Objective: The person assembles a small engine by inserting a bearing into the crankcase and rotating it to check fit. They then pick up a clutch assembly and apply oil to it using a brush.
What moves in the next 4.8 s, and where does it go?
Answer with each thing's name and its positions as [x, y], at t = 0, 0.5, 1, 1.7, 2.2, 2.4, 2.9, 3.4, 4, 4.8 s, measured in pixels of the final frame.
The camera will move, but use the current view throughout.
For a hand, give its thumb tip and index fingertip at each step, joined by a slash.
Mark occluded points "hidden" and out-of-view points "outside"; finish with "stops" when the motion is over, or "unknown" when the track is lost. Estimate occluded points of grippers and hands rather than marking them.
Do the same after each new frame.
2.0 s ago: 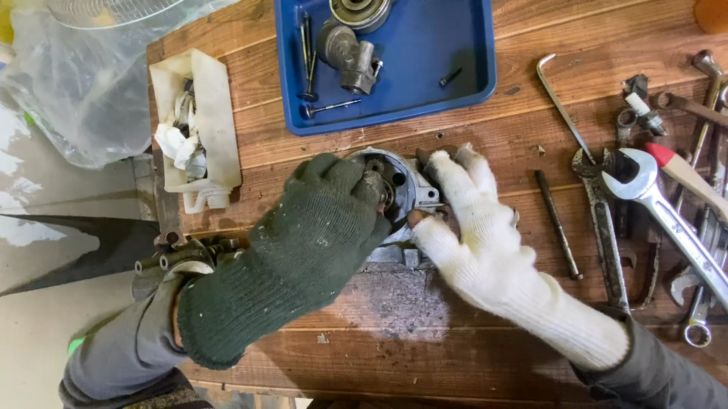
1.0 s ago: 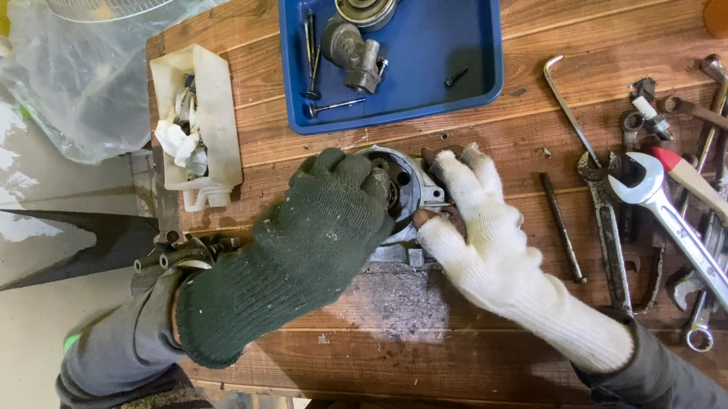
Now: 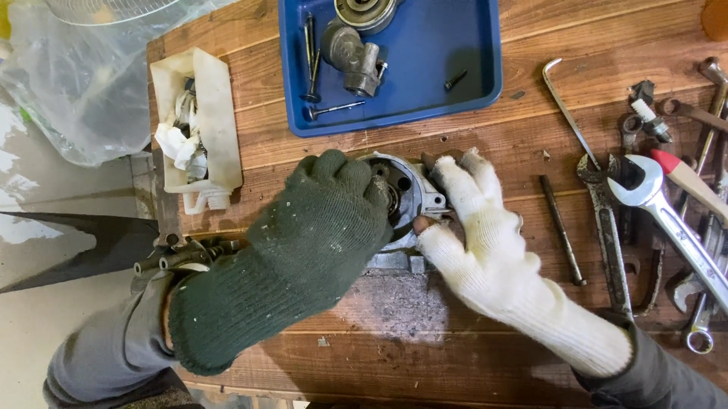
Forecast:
silver aluminium engine casing with round opening: [397, 209] [379, 212] [357, 277] [354, 344] [331, 341] [346, 328] [336, 324] [342, 322] [330, 333] [337, 332]
ball bearing on a short shaft: [386, 197] [367, 207] [354, 268] [363, 348] [358, 345] [358, 345] [357, 344] [360, 341] [359, 341] [355, 353]
left hand: [372, 178]/[352, 184] [367, 233]/[319, 147] [317, 240]/[347, 200] [401, 329]/[427, 323] [352, 385]/[282, 311] [341, 353]/[276, 297] [335, 348]/[285, 302] [342, 346]/[290, 305] [334, 344]/[272, 307] [315, 389]/[324, 364]
right hand: [423, 229]/[441, 164] [420, 227]/[440, 166] [404, 337]/[448, 266] outside/[371, 353] [429, 398]/[435, 366] [415, 377]/[417, 359] [385, 356]/[378, 329] [387, 357]/[382, 329] [392, 357]/[383, 332] [382, 353]/[374, 330]

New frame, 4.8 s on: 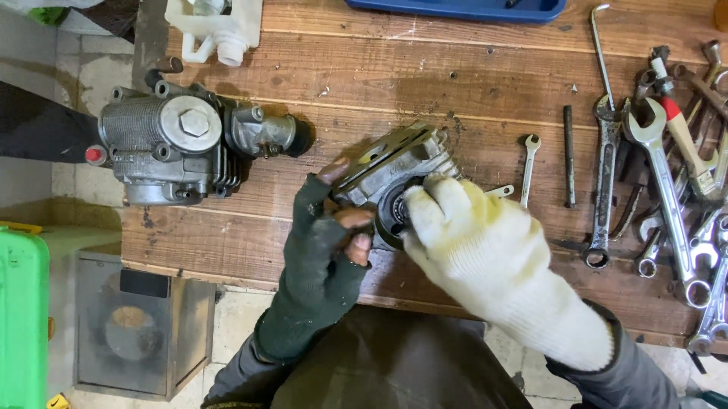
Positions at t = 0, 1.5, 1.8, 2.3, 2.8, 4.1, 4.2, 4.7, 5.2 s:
left hand: [357, 235]/[368, 215] [393, 240]/[383, 200] [392, 239]/[387, 195] [396, 237]/[389, 194] [394, 236]/[385, 193] [392, 237]/[387, 196] [389, 235]/[386, 195] [395, 241]/[380, 195] [384, 217]/[350, 189]

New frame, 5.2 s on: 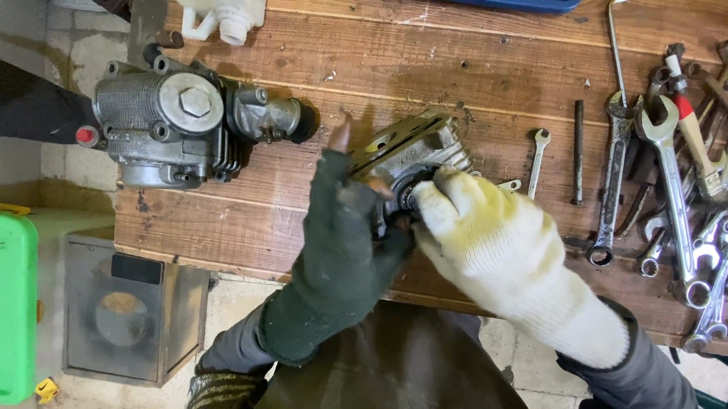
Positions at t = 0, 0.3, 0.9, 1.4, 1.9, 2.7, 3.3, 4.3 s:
silver aluminium engine casing with round opening: [409, 168] [416, 167] [423, 174] [434, 172] [433, 173] [424, 176] [433, 174] [413, 167]
ball bearing on a short shaft: [411, 198] [414, 201] [428, 197] [434, 193] [436, 191] [435, 195] [432, 196] [412, 202]
left hand: [395, 209]/[368, 176] [388, 201]/[394, 136] [410, 203]/[426, 170] [431, 195]/[411, 182] [434, 189]/[411, 191] [416, 194]/[432, 142] [404, 184]/[432, 143] [396, 193]/[422, 137]
right hand: [423, 226]/[430, 191] [423, 228]/[428, 191] [494, 223]/[526, 172] [446, 224]/[520, 151] [440, 228]/[482, 156] [441, 221]/[482, 152] [436, 224]/[490, 154] [415, 222]/[425, 191]

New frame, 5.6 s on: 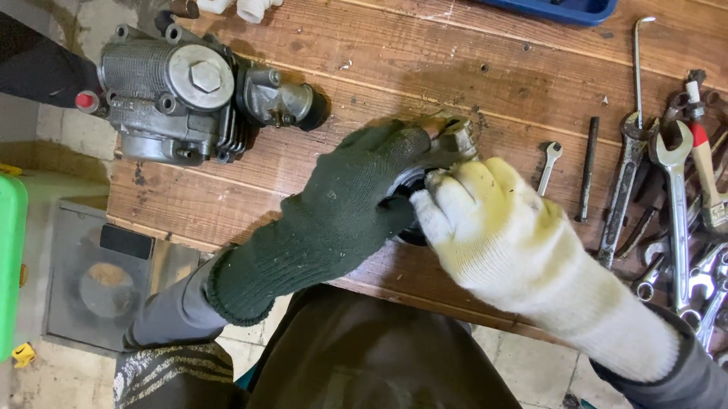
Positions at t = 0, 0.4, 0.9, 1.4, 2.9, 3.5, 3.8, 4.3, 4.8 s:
silver aluminium engine casing with round opening: [425, 168] [427, 176] [413, 175] [410, 174] [418, 167] [428, 171] [428, 167] [432, 164] [446, 167]
ball bearing on a short shaft: hidden hidden [418, 205] [415, 203] [419, 196] [432, 195] [431, 193] [432, 187] [447, 191]
left hand: [433, 199]/[441, 129] [439, 201]/[451, 133] [385, 203]/[380, 122] [404, 221]/[375, 127] [397, 201]/[360, 124] [405, 193]/[378, 100] [407, 187]/[372, 104] [406, 186]/[380, 113] [415, 189]/[382, 118]
right hand: [417, 200]/[446, 209] [442, 195]/[413, 176] [428, 228]/[433, 186] [425, 222]/[437, 195] [432, 215]/[441, 202] [454, 216]/[548, 157] [444, 212]/[527, 156] [450, 202]/[513, 129] [478, 231]/[526, 170]

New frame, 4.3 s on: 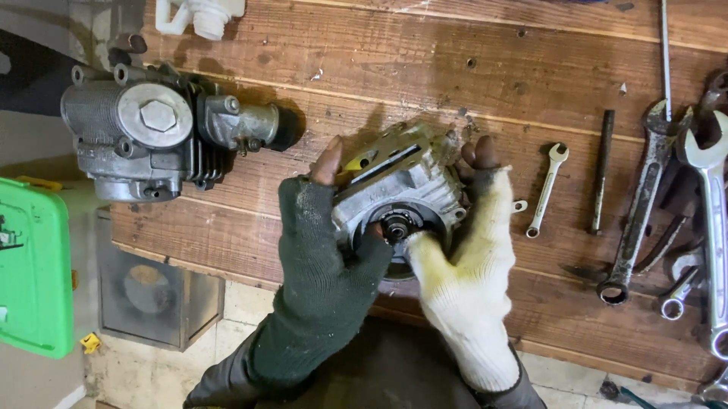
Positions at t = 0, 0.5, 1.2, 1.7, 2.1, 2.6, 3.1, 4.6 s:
silver aluminium engine casing with round opening: [398, 199] [400, 214] [392, 211] [385, 209] stops
ball bearing on a short shaft: [396, 227] [403, 240] [396, 239] [393, 236] stops
left hand: [371, 223]/[331, 149] [364, 243]/[323, 165] [347, 237]/[329, 165] [345, 236]/[331, 172] stops
right hand: [422, 237]/[492, 151] [452, 272]/[501, 206] [408, 267]/[417, 251] [397, 243]/[417, 230] [395, 244]/[419, 232] [395, 249]/[417, 237] [394, 249]/[415, 239] [398, 247]/[411, 239]

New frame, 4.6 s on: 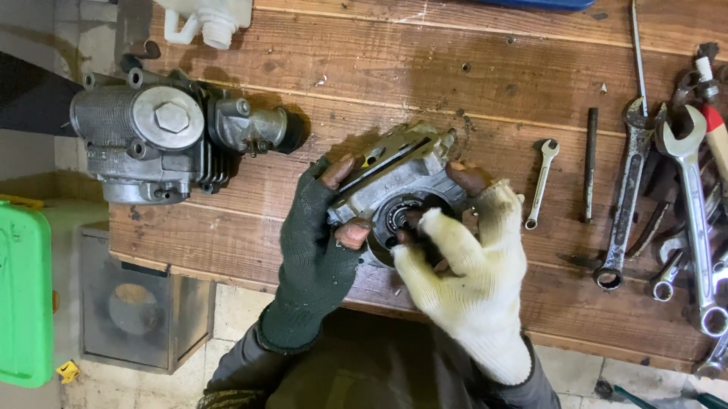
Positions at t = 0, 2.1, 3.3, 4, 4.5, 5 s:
left hand: [359, 221]/[347, 163] [338, 234]/[347, 171] [342, 232]/[348, 168] stops
right hand: [409, 231]/[423, 221] [557, 234]/[592, 206] [419, 277]/[435, 226] [428, 313]/[430, 240] [422, 274]/[427, 223] [424, 317]/[436, 262]

